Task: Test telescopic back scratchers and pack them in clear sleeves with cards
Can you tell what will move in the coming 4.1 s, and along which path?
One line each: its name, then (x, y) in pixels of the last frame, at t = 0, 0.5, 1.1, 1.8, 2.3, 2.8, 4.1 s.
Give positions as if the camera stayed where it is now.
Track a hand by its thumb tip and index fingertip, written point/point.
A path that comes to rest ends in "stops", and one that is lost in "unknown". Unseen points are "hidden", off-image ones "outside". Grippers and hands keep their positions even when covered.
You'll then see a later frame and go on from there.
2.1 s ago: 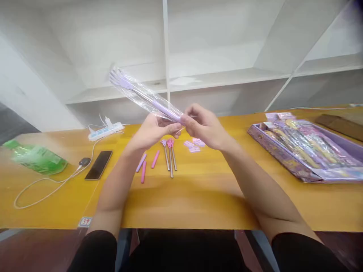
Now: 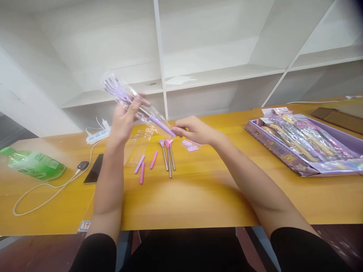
purple back scratcher in clear sleeve: (141, 108) (163, 137) (173, 151) (178, 152) (179, 153) (180, 153) (175, 167)
left hand: (142, 97)/(145, 98) (156, 105)/(153, 109) (180, 122)/(169, 112) (182, 131)/(180, 113) (184, 133)/(184, 114) (174, 133)/(181, 109) (184, 124)/(180, 128)
right hand: (171, 131)/(179, 137) (180, 162)/(183, 165) (179, 122)/(176, 115) (183, 130)/(182, 128) (185, 127)/(186, 130) (180, 127)/(185, 128) (192, 104)/(187, 108)

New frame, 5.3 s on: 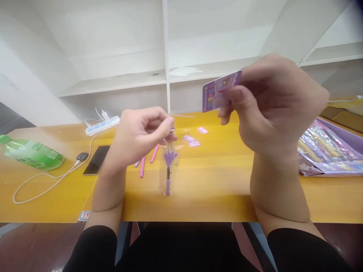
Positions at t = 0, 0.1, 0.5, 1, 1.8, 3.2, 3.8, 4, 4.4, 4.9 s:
purple back scratcher in clear sleeve: (168, 169) (168, 171) (168, 172) (170, 173) (169, 174) (174, 158) (173, 160) (171, 161) (171, 165) (181, 149)
purple printed header card: (220, 91) (209, 102) (182, 124) (174, 139) (178, 145) (179, 126) (176, 125) (174, 126) (173, 132) (186, 128)
left hand: (174, 120)/(171, 133) (174, 119)/(171, 135) (172, 119)/(179, 136) (174, 121)/(174, 144) (178, 130)/(183, 143) (184, 128)/(179, 130) (175, 124)/(174, 129) (175, 125)/(174, 129) (172, 159)/(173, 148) (180, 145)/(180, 146)
right hand: (235, 86)/(225, 92) (215, 108)/(222, 104) (195, 124)/(191, 122) (190, 134)/(174, 135) (172, 161)/(166, 118) (177, 141)/(180, 143) (175, 130)/(177, 141) (175, 131)/(176, 141) (175, 134)/(170, 145) (184, 130)/(180, 141)

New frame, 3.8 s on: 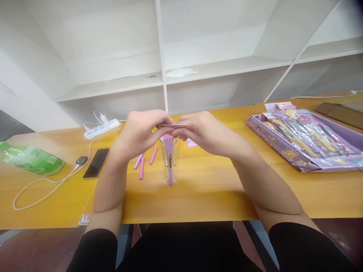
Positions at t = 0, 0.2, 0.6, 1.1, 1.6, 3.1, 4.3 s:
purple back scratcher in clear sleeve: (170, 161) (169, 163) (169, 166) (179, 150) (180, 149) (204, 108) (182, 134)
purple printed header card: (173, 126) (171, 127) (170, 133) (182, 129) (184, 131) (241, 61) (184, 119)
left hand: (171, 125)/(170, 130) (171, 127)/(171, 131) (170, 160)/(171, 149) (177, 146)/(178, 147) (177, 147)/(176, 147) (184, 146)/(192, 132) (183, 137)/(182, 136)
right hand: (171, 131)/(175, 142) (172, 132)/(173, 143) (172, 136)/(168, 147) (180, 131)/(177, 142) (179, 139)/(184, 141) (215, 80)/(220, 83) (180, 123)/(184, 124)

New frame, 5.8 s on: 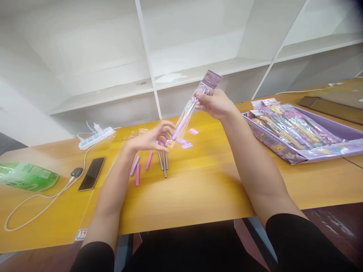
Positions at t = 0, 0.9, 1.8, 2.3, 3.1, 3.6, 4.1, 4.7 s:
purple back scratcher in clear sleeve: (189, 111) (177, 105) (160, 87) (294, 88) (318, 128) stops
purple printed header card: (212, 79) (183, 60) (154, 36) (299, 45) (309, 108) stops
pink handle grip: (149, 161) (149, 161) (149, 161) (149, 161) (149, 161) (145, 162) (146, 140) (133, 108)
pink claw with telescopic metal rod: (167, 159) (167, 159) (167, 159) (167, 159) (167, 159) (167, 159) (170, 154) (193, 88)
left hand: (170, 152)/(177, 132) (179, 140)/(177, 127) (167, 122)/(159, 121) (140, 114)/(141, 115) (152, 143)/(149, 144) (153, 161)/(146, 156) (148, 136)/(145, 138) (137, 112)/(138, 105)
right hand: (192, 95)/(196, 94) (177, 99)/(177, 107) (161, 117)/(167, 124) (290, 114)/(289, 118) (217, 118)/(219, 123) (165, 148)/(168, 143) (163, 144)/(166, 141) (223, 55)/(201, 89)

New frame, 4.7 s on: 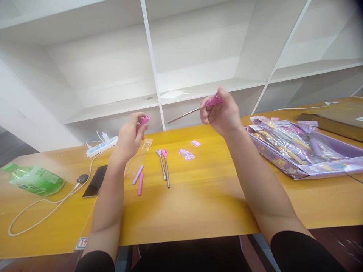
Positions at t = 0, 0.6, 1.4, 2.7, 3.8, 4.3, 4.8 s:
pink handle grip: (144, 122) (143, 130) (136, 132) (142, 139) (151, 139) (158, 138) (164, 140)
pink claw with telescopic metal rod: (194, 110) (195, 111) (182, 117) (182, 125) (178, 131) (185, 129) (178, 134)
left hand: (146, 125)/(147, 119) (151, 128)/(154, 124) (145, 130)/(147, 126) (144, 138)/(153, 133) (152, 137)/(159, 132) (158, 137)/(164, 134) (170, 140)/(166, 145)
right hand: (219, 83)/(202, 108) (232, 78)/(196, 101) (196, 105)/(206, 106) (187, 115)/(198, 118) (177, 123)/(184, 125) (179, 124)/(184, 121) (170, 135)/(178, 135)

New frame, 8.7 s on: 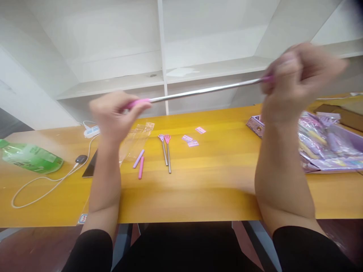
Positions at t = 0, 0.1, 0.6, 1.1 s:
pink handle grip: (138, 104) (167, 114) (163, 117) (164, 116)
pink claw with telescopic metal rod: (216, 88) (204, 107) (190, 114) (189, 115)
left hand: (154, 105)/(145, 107) (179, 111)/(171, 115) (176, 117)/(165, 118) (176, 117)/(165, 118)
right hand: (284, 56)/(267, 83) (222, 85)/(224, 107) (193, 109)/(203, 121) (192, 110)/(202, 122)

